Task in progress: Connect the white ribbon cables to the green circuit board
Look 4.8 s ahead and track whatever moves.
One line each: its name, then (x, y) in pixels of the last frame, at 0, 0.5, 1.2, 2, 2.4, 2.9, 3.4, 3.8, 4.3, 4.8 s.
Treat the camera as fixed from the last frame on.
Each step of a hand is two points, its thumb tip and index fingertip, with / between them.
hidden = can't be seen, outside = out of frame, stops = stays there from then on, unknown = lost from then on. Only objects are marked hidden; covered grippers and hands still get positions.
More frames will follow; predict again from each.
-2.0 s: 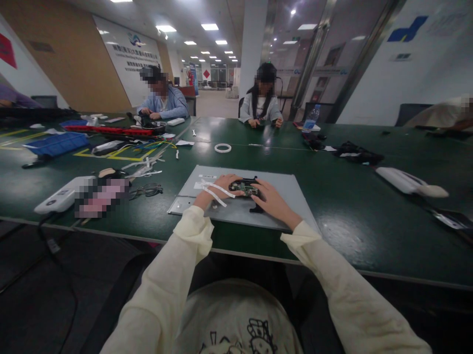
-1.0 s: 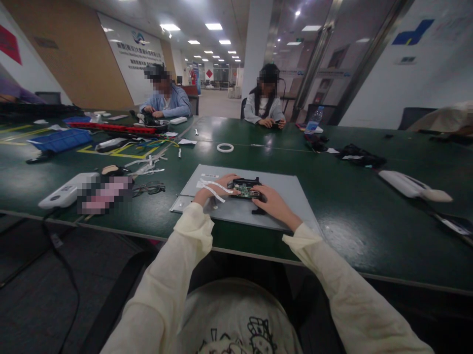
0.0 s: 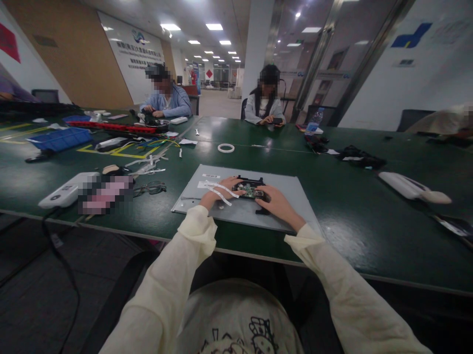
green circuit board in black bracket: (249, 191) (255, 190) (261, 191) stops
white ribbon strip: (222, 187) (228, 186) (264, 165) (264, 182) (263, 185) (263, 186) (262, 183) stops
white ribbon strip: (219, 195) (224, 193) (230, 188) (238, 193) (241, 194) (242, 194) (241, 194) (241, 194) (262, 184) (266, 200)
left hand: (244, 193)/(242, 181) (248, 182)/(249, 174) (242, 173)/(246, 170) (256, 182)/(260, 179) (258, 184)/(259, 183) (258, 184)/(259, 183) (257, 178)/(259, 174) (252, 170)/(253, 165) (252, 168)/(255, 174) (264, 197)/(255, 207)
right hand: (258, 199)/(255, 191) (262, 188)/(258, 189) (275, 180)/(271, 185) (271, 187)/(268, 193) (270, 191)/(270, 199) (268, 192)/(276, 199) (266, 188)/(266, 194) (254, 197)/(254, 203) (274, 186)/(275, 195) (271, 195)/(279, 204)

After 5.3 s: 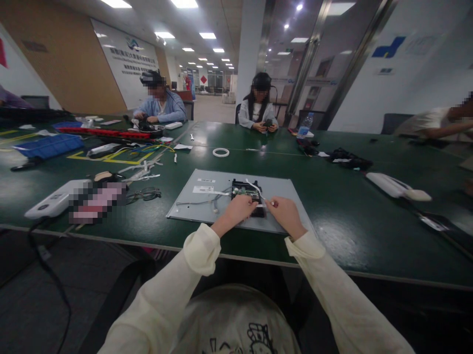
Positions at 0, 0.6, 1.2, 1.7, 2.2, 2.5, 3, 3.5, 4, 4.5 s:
short white ribbon strip: (219, 194) (219, 194) (219, 194) (219, 194) (209, 192) (209, 193) (215, 188) (215, 188) (220, 189) (220, 194)
left hand: (258, 203)/(253, 213) (256, 204)/(251, 209) (254, 207)/(246, 207) (218, 188)/(216, 190) (199, 185)/(203, 185) (200, 186)/(203, 187) (213, 182)/(215, 187) (212, 184)/(212, 192) (217, 184)/(217, 188) (219, 189)/(217, 191)
right hand: (266, 201)/(272, 210) (266, 202)/(273, 210) (267, 204)/(277, 205) (272, 199)/(273, 196) (219, 193)/(219, 189) (216, 195)/(217, 194) (218, 188)/(219, 188) (222, 191)/(217, 188) (226, 195)/(222, 194) (224, 202)/(221, 201)

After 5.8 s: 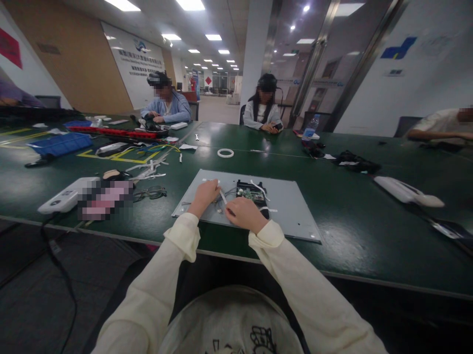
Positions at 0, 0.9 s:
large gray display panel: (246, 205) (260, 201)
short white ribbon strip: (222, 196) (231, 184)
right hand: (227, 210)/(231, 213) (228, 209)/(221, 200)

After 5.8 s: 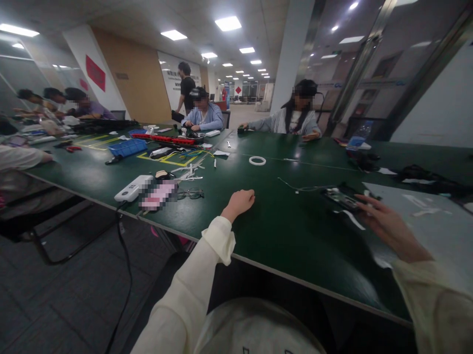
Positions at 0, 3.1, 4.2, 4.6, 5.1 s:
green circuit board in black bracket: (347, 201) (273, 197) stops
large gray display panel: (432, 241) (432, 241) (432, 241) (456, 249) (459, 252)
white ribbon strip: (353, 219) hidden (247, 200) stops
left hand: (255, 197)/(252, 199) (263, 200)/(269, 193) (269, 194)/(268, 188) (269, 201)/(269, 189) (270, 203)/(269, 190)

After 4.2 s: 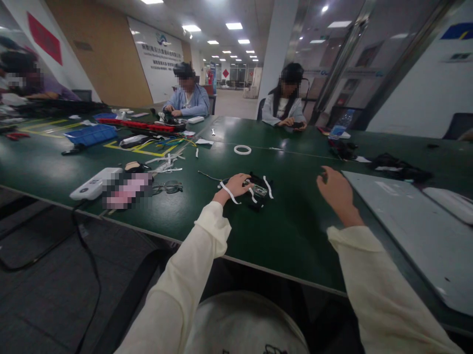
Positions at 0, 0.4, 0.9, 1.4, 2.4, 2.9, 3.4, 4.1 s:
large gray display panel: (414, 231) (421, 235) (424, 237) (403, 232) (345, 219) (345, 219) (345, 219) (341, 220)
short white ribbon strip: (252, 195) (252, 195) (252, 195) (256, 199) (256, 197) (251, 205) (285, 174) (262, 171)
right hand: (321, 179)/(324, 169) (350, 198)/(360, 196) (348, 194)/(354, 191) (327, 190)/(327, 187) (286, 196)/(281, 192) (251, 210)/(249, 208) (286, 180)/(284, 169) (275, 198)/(275, 186)

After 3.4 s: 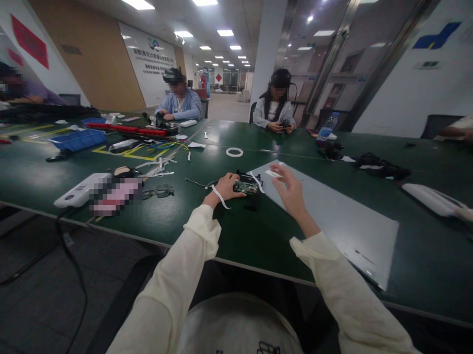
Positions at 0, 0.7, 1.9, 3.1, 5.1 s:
green circuit board in black bracket: (247, 186) (244, 182) (241, 176) (251, 187) (266, 194)
large gray display panel: (327, 214) (326, 216) (299, 214) (264, 200) (260, 200)
white ribbon strip: (256, 180) (257, 178) (249, 169) (261, 182) (277, 188)
short white ribbon strip: (272, 174) (252, 172) (254, 183) (310, 181) (310, 184)
left hand: (245, 196)/(240, 180) (243, 189)/(238, 176) (243, 184)/(234, 171) (252, 194)/(245, 179) unknown
right hand: (273, 180)/(271, 170) (265, 198)/(265, 186) (255, 206)/(247, 189) (290, 191)/(297, 183) (297, 187)/(298, 180)

